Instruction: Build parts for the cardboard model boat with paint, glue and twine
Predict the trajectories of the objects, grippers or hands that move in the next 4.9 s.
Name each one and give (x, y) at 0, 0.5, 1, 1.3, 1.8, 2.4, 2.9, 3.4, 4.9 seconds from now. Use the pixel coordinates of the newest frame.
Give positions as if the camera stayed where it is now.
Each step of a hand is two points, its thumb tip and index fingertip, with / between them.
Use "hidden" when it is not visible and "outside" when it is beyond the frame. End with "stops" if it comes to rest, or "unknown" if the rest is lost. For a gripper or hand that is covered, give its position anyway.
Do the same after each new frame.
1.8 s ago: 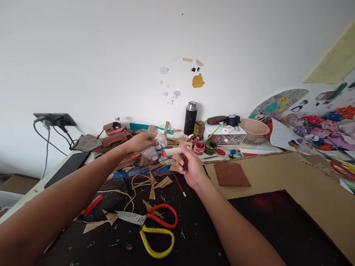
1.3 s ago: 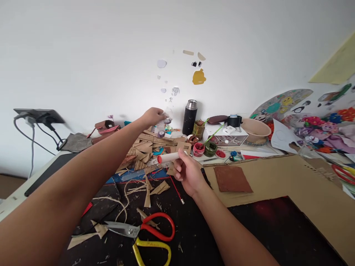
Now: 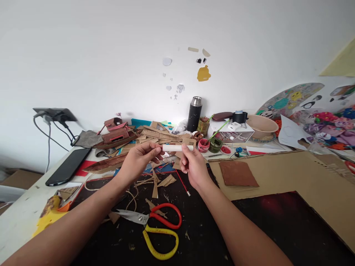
white tube with red end: (175, 148) (169, 152) (164, 161) (164, 165) (164, 164) (166, 160) (168, 157) (168, 159) (182, 123)
left hand: (165, 149)/(162, 151) (158, 150)/(158, 150) (156, 155)/(156, 158) (155, 161)/(154, 164) (153, 159)/(153, 160) (156, 151)/(148, 153) (159, 157)/(157, 154) (164, 156)/(163, 157) (180, 117)/(182, 117)
right hand: (181, 143)/(186, 154) (173, 149)/(175, 154) (160, 164)/(162, 166) (158, 169)/(161, 173) (159, 168)/(164, 174) (161, 163)/(162, 168) (162, 160)/(164, 165) (162, 161)/(163, 166) (147, 183)/(153, 184)

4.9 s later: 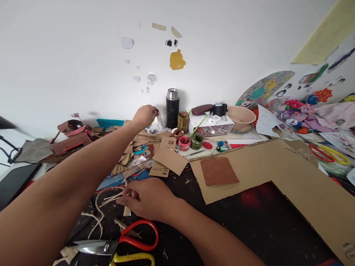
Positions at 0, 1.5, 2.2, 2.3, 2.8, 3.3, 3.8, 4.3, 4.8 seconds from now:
length of twine: hidden (28, 239) (31, 238) (33, 238) (78, 236) stops
small red piece: hidden (117, 191) (116, 200) (116, 200) (128, 177) stops
left hand: (156, 113)/(159, 114) (114, 191)/(114, 189) (118, 200)/(118, 193) (119, 199)/(120, 194) (78, 165)/(82, 159) (109, 167)/(110, 166) (117, 159)/(117, 155) (123, 167)/(121, 165) (123, 180)/(129, 172)
right hand: (112, 203)/(123, 200) (126, 187)/(124, 186) (121, 199)/(118, 198) (120, 200)/(118, 202) (125, 179)/(133, 180) stops

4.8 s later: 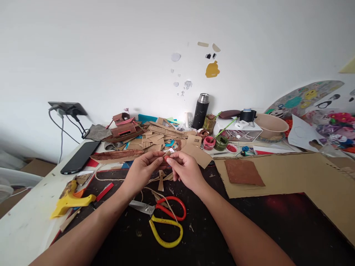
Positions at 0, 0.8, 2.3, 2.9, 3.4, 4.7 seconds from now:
left hand: (167, 157)/(166, 155) (167, 161)/(164, 158) (168, 163)/(163, 159) (166, 161)/(161, 158) (166, 163)/(164, 159) (168, 164)/(165, 164)

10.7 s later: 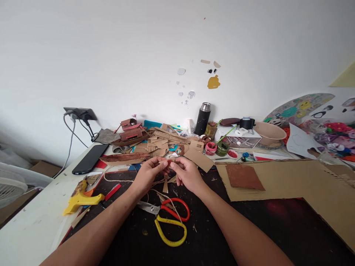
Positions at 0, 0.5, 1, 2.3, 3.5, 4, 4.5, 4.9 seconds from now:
length of twine: (155, 191) (155, 191) (155, 191) (155, 191) (155, 191) (153, 190) (152, 190) (151, 184)
small red piece: (169, 162) (169, 163) (169, 163) (170, 163) (169, 162) (157, 152) stops
small cardboard strip: (165, 160) (164, 162) (165, 162) (166, 163) (165, 161) (152, 151) stops
left hand: (170, 162)/(169, 164) (171, 164)/(167, 165) (171, 163)/(168, 165) (172, 165)/(169, 166) (170, 163)/(167, 165) (158, 151)/(155, 155) (157, 151)/(155, 155) (154, 150)/(153, 154)
right hand: (169, 163)/(172, 168) (168, 164)/(171, 168) (169, 164)/(171, 167) (169, 164)/(171, 167) (169, 164)/(171, 166) (160, 188)/(164, 188) (165, 195)/(166, 196) (163, 172)/(165, 172)

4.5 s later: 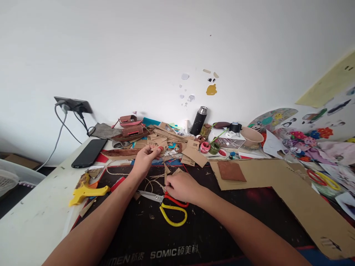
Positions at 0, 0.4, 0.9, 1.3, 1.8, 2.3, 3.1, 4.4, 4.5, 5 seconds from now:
red and yellow scissors: (166, 202) (166, 202) (166, 202) (166, 202) (166, 202) (171, 205) (188, 175) (186, 155) (186, 155) (184, 157)
small red piece: (162, 149) (160, 147) (160, 148) (161, 148) (162, 149) (162, 149) (159, 145) (172, 134) stops
small cardboard strip: (157, 147) (155, 146) (155, 147) (156, 148) (157, 149) (157, 149) (156, 146) (168, 132) stops
left hand: (163, 147)/(159, 151) (161, 146)/(158, 150) (162, 147)/(158, 150) (163, 147)/(158, 151) (163, 148)/(159, 151) (163, 149)/(159, 152) (160, 145)/(159, 147) (175, 134)/(167, 135) (176, 133)/(169, 134) (176, 132)/(171, 135)
right hand: (167, 186)/(168, 187) (166, 166)/(167, 166) (159, 177)/(160, 175) (158, 183)/(162, 182) (170, 211)/(171, 198) (176, 218)/(173, 208) (188, 177)/(183, 177) (194, 146)/(176, 153) (195, 146)/(176, 149) (187, 148)/(174, 154)

